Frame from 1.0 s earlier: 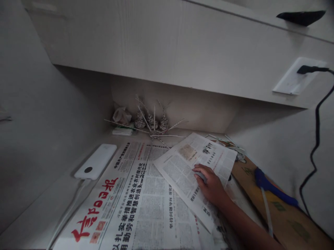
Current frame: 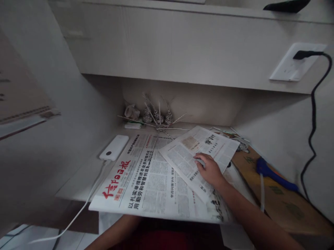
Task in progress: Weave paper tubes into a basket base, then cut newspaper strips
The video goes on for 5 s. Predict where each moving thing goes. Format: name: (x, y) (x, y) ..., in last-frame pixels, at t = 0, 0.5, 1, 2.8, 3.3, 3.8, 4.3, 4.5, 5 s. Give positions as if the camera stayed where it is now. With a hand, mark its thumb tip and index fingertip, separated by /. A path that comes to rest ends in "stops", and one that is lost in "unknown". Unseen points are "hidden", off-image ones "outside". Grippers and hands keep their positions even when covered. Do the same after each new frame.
single cut newspaper sheet: (197, 157) (221, 153) stops
stack of newspaper sheets with red masthead: hidden hidden (103, 179) (192, 186) (148, 156) (173, 161) (171, 182) (170, 180) (211, 66)
right hand: (198, 161)/(194, 158) (186, 170)/(179, 177) (202, 159)/(190, 167) (218, 162)/(207, 161) (208, 165)/(203, 160) (196, 160)/(193, 164) (198, 157)/(192, 153) (201, 161)/(193, 156) (247, 119)/(240, 110)

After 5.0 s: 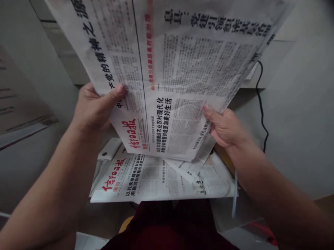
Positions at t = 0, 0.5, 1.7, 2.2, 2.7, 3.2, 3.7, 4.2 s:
stack of newspaper sheets with red masthead: (170, 76) (164, 140) (162, 110) (163, 145) (156, 169) (145, 166) (118, 163) (120, 165)
white power bank: (109, 149) hidden hidden hidden (103, 148) (107, 145) (93, 140) (107, 144)
right hand: (201, 109)/(199, 103) (190, 131)/(190, 129) (191, 118)/(191, 113) (188, 135)/(185, 137) (169, 149)/(168, 150) (162, 147)/(161, 145) (136, 146)/(135, 146) (134, 150)/(133, 149)

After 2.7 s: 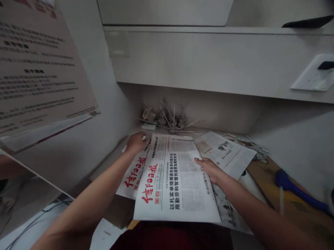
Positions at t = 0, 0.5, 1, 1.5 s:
stack of newspaper sheets with red masthead: (176, 177) (167, 171) (140, 161) (141, 163)
white power bank: (130, 144) (133, 142) (124, 136) (134, 142)
left hand: (148, 138)/(147, 135) (136, 146)/(130, 135) (128, 141)/(121, 127) (136, 147)/(132, 134)
right hand: (193, 159)/(192, 159) (187, 155)/(185, 153) (158, 147)/(157, 147) (156, 151)/(154, 150)

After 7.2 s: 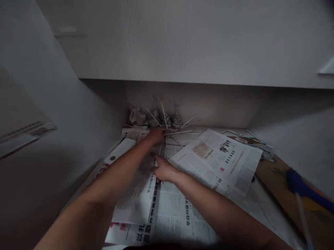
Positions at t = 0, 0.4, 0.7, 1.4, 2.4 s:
single cut newspaper sheet: (217, 163) (217, 163) (217, 163) (217, 163) (206, 169)
left hand: (163, 134)/(166, 132) (163, 138)/(164, 132) (165, 137)/(165, 132) (166, 139)/(166, 138) (172, 140)/(170, 144)
right hand: (151, 170)/(148, 154) (181, 139)/(179, 137) (169, 134)/(172, 134) (173, 130)/(177, 134) (241, 149)/(247, 147)

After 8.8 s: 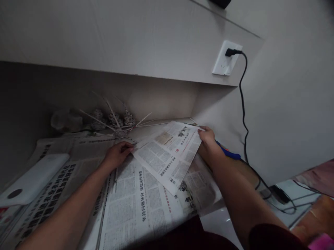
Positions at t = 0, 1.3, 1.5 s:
left hand: (134, 148)/(132, 147) (138, 156)/(138, 146) (139, 155)/(133, 139)

